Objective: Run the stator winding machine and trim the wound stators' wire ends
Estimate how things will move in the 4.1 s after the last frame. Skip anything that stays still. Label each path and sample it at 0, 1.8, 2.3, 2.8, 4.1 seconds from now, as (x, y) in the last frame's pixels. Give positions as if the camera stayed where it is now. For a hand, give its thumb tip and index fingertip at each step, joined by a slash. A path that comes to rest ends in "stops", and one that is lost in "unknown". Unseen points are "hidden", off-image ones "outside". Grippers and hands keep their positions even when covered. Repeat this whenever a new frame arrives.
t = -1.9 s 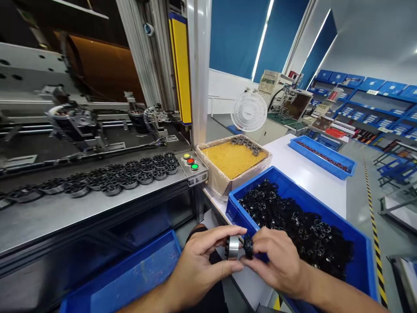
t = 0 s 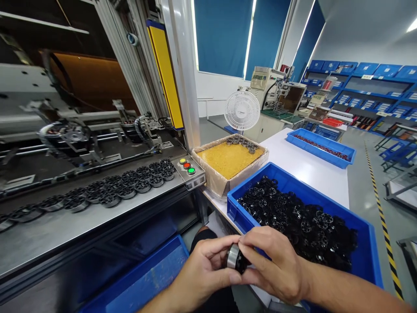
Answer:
silver stator core: hidden hidden hidden (238, 181) (238, 253)
left hand: (243, 281)/(248, 239) (194, 156)/(193, 146) (259, 155)/(258, 151) (248, 185)/(243, 174) (249, 285)/(246, 238)
right hand: (248, 282)/(241, 255) (276, 224)/(264, 213) (275, 223)/(273, 227) (274, 208)/(276, 210) (256, 262)/(246, 255)

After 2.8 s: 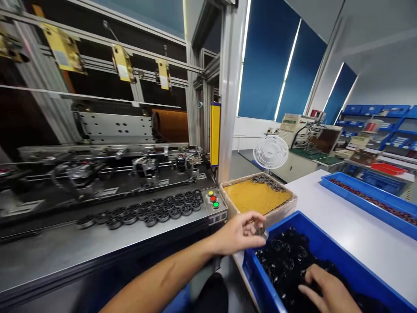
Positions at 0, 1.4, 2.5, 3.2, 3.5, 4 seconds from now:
silver stator core: (260, 232) outside outside outside outside outside
black plastic end cap: hidden hidden hidden (276, 285) outside outside
left hand: (270, 242)/(266, 225) outside outside/(258, 305) outside/(257, 300) outside outside
right hand: (302, 283)/(305, 287) outside (269, 298)/(272, 270) (285, 286)/(278, 281) outside outside

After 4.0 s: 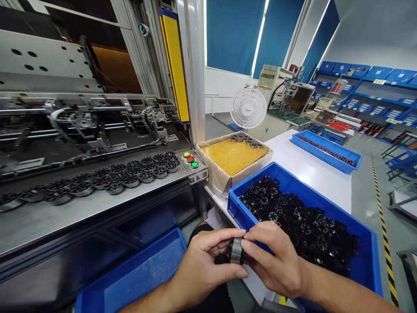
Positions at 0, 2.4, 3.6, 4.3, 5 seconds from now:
silver stator core: hidden hidden (223, 208) (228, 258) (230, 241)
black plastic end cap: hidden hidden hidden (235, 264) (231, 247)
right hand: (254, 256)/(243, 247) (274, 232)/(268, 231) (269, 214)/(264, 210) (241, 268)/(235, 256) (266, 205)/(269, 197)

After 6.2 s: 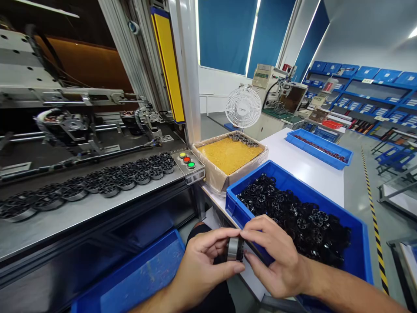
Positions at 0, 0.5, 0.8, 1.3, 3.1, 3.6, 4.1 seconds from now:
left hand: (244, 271)/(242, 235) (242, 278)/(240, 236) (243, 281)/(241, 238) (243, 281)/(242, 238) (232, 144)/(232, 138) (256, 147)/(254, 143) (237, 169)/(237, 160)
right hand: (252, 250)/(241, 238) (244, 260)/(239, 245) (245, 267)/(240, 249) (246, 271)/(242, 247) (265, 236)/(261, 232) unknown

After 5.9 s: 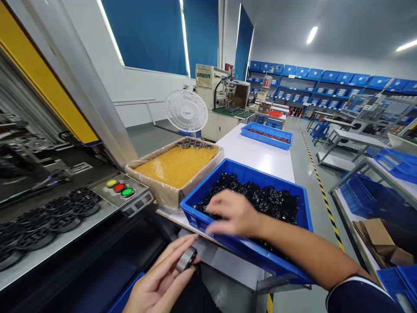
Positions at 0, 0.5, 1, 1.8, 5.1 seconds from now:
silver stator core: (187, 258) (174, 260) (172, 256) (174, 266) hidden
black plastic end cap: (192, 260) (168, 266) (164, 262) (166, 269) hidden
black plastic end cap: hidden hidden (199, 243) (181, 265) hidden
left hand: (190, 267)/(191, 240) (188, 262)/(187, 237) (181, 272)/(183, 237) (195, 287)/(184, 245) unknown
right hand: (210, 224)/(214, 208) (236, 203)/(236, 198) (205, 228)/(197, 231) (191, 267)/(179, 257) unknown

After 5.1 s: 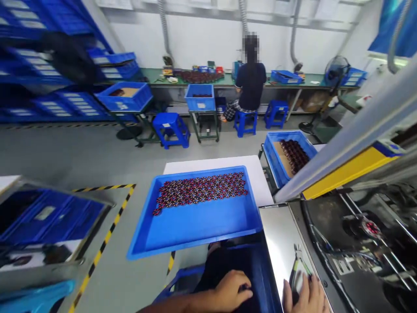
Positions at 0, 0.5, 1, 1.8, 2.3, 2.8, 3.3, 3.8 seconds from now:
green and black wire cutters: (299, 267) (300, 278) (345, 276) (350, 224) (349, 224) (402, 281) outside (407, 310)
left hand: (256, 286)/(253, 282) (212, 210)/(212, 204) unknown
right hand: (288, 280)/(307, 272) (300, 295)/(307, 280) (355, 292)/(332, 268) (350, 219)/(344, 218) (351, 219)/(344, 217) (411, 288)/(394, 263) (414, 312)/(398, 298) (414, 311)/(399, 296)

